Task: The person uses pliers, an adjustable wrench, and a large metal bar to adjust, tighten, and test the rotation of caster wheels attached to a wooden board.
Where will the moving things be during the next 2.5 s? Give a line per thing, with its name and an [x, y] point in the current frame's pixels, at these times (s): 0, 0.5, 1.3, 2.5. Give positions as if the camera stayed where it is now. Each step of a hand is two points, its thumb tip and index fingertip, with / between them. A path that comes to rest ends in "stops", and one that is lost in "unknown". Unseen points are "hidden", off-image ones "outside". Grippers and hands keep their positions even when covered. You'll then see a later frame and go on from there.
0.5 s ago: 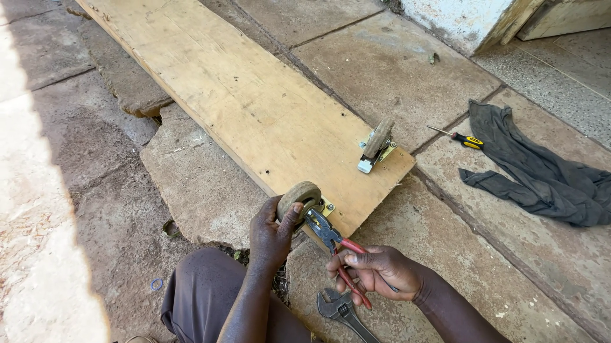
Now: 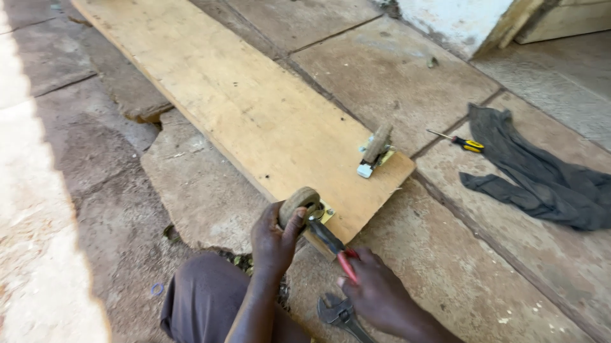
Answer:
red-handled pliers: [339, 252] [386, 277] [379, 278] [388, 272]
right hand: [339, 275]/[338, 255] [390, 299]/[390, 282] [323, 207]/[318, 226] [388, 295]/[393, 299]

